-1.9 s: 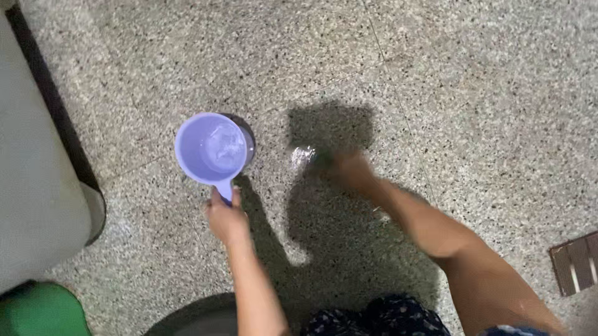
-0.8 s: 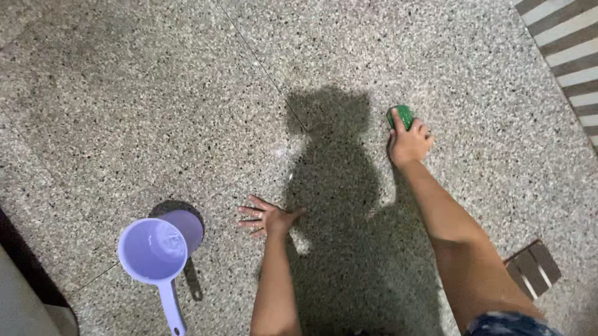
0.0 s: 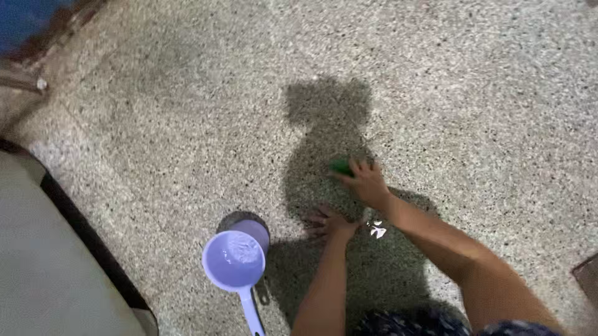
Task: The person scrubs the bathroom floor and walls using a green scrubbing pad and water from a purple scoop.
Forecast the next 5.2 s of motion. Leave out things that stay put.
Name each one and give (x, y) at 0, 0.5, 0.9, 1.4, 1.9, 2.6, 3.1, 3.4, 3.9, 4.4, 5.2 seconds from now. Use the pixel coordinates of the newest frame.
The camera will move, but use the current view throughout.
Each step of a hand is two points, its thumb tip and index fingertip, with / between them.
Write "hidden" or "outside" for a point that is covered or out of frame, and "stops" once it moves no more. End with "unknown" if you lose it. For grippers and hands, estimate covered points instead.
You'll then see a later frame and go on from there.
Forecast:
purple plastic water scoop: (236, 262) (236, 262) (236, 262) (236, 262) (236, 262) (253, 263) (277, 317) (274, 334) outside outside outside
green scrubbing pad: (344, 167) (347, 129) (335, 164) (319, 153) (311, 183) (302, 229) (297, 240) (294, 245) (267, 254) (282, 296) (236, 251)
left hand: (366, 219)/(318, 204) (364, 213)/(314, 203) (363, 215)/(307, 204) (363, 213)/(305, 213) (356, 216)/(311, 227) (303, 281)/(298, 275) (339, 321)/(332, 322) (333, 335)/(329, 332) outside outside (299, 319)/(285, 329)
right hand: (348, 175)/(333, 162) (353, 154)/(339, 143) (342, 169)/(324, 173) (329, 167)/(321, 155) (323, 175)/(305, 182) (313, 231)/(301, 237) (314, 260)/(305, 253) (314, 249)/(299, 243) (285, 255)/(264, 251) (289, 287)/(275, 291) (252, 261)/(248, 251)

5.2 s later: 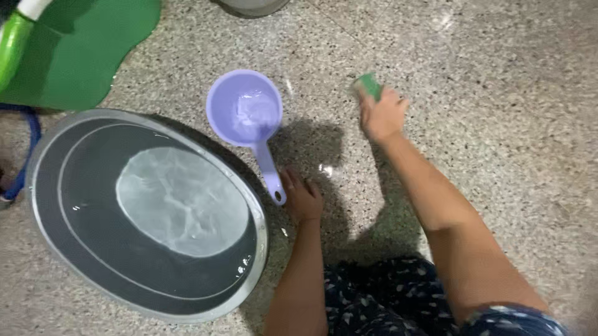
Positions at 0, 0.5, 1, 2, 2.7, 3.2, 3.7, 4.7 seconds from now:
green scrubbing pad: (370, 89) (308, 148) (330, 77) (341, 63) (383, 85) (381, 124) (431, 102) (382, 119)
left hand: (308, 180)/(288, 168) (310, 183)/(290, 170) (311, 185)/(293, 168) (309, 180)/(292, 167) (311, 182)/(287, 168) (303, 185)/(281, 170) (371, 140)/(356, 129) (367, 133)/(348, 126)
right hand: (361, 110)/(367, 104) (323, 154)/(321, 148) (325, 107)/(314, 86) (347, 94)/(327, 83) (386, 105)/(378, 97) (399, 113)/(393, 104) (440, 125)/(424, 107) (391, 129)/(387, 114)

